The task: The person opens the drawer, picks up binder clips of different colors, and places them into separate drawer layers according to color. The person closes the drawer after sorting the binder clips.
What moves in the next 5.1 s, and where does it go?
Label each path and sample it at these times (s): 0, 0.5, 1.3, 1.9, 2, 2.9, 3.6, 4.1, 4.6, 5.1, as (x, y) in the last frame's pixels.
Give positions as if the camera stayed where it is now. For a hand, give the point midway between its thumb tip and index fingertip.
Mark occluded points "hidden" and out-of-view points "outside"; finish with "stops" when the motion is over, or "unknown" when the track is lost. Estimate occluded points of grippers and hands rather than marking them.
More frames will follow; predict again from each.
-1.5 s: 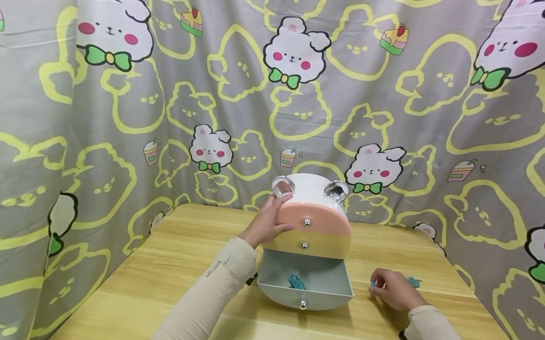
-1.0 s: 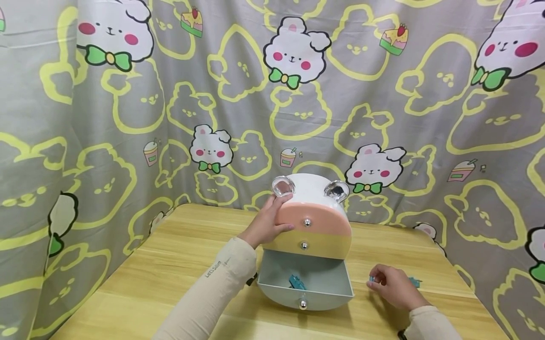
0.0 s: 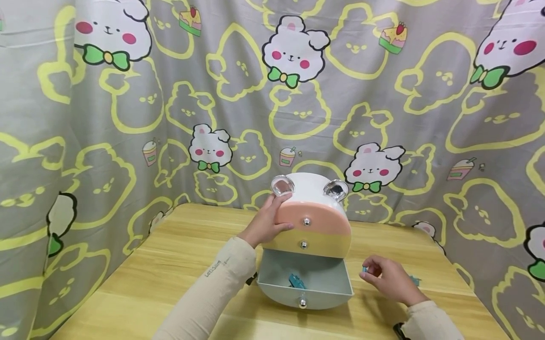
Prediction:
small blue binder clip: (365, 270) (362, 267) (355, 266) (349, 264) (349, 264) (343, 263) (337, 265) (337, 266) (306, 286) (306, 286)
right hand: (364, 275) (360, 272) (353, 270) (348, 269) (347, 270) (340, 269) (336, 270) (336, 270) (342, 270) (362, 271)

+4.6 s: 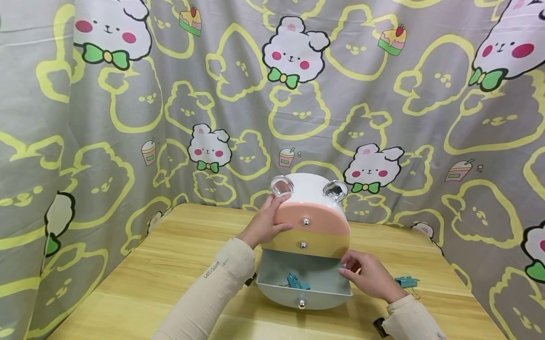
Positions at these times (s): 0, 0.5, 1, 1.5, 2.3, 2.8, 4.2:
large teal binder clip: (407, 281) (407, 281) (405, 282) (404, 282) (403, 286) (400, 285) (390, 277)
right hand: (341, 271) (361, 271) (386, 276) (399, 286) (401, 292) (398, 292) (386, 282)

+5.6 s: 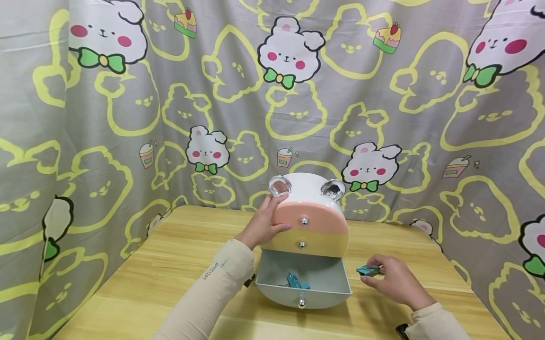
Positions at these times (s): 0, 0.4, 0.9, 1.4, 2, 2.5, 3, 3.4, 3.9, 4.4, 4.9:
large teal binder clip: (369, 270) (362, 269) (350, 266) (339, 265) (310, 283) (310, 283) (310, 283) (310, 283) (310, 273) (309, 261) hidden
gray-green drawer with silver knob: (302, 287) (302, 287) (302, 287) (302, 287) (302, 287) (302, 287) (302, 287) (303, 287) (302, 278) (301, 270) hidden
left hand: (290, 211) (290, 211) (290, 211) (289, 211) (290, 211) (272, 211) (258, 253) (259, 262) (262, 256) (264, 251) unknown
right hand: (366, 278) (359, 276) (347, 274) (337, 272) (329, 270) (337, 259) (350, 265) (347, 269) (342, 267) (340, 263) unknown

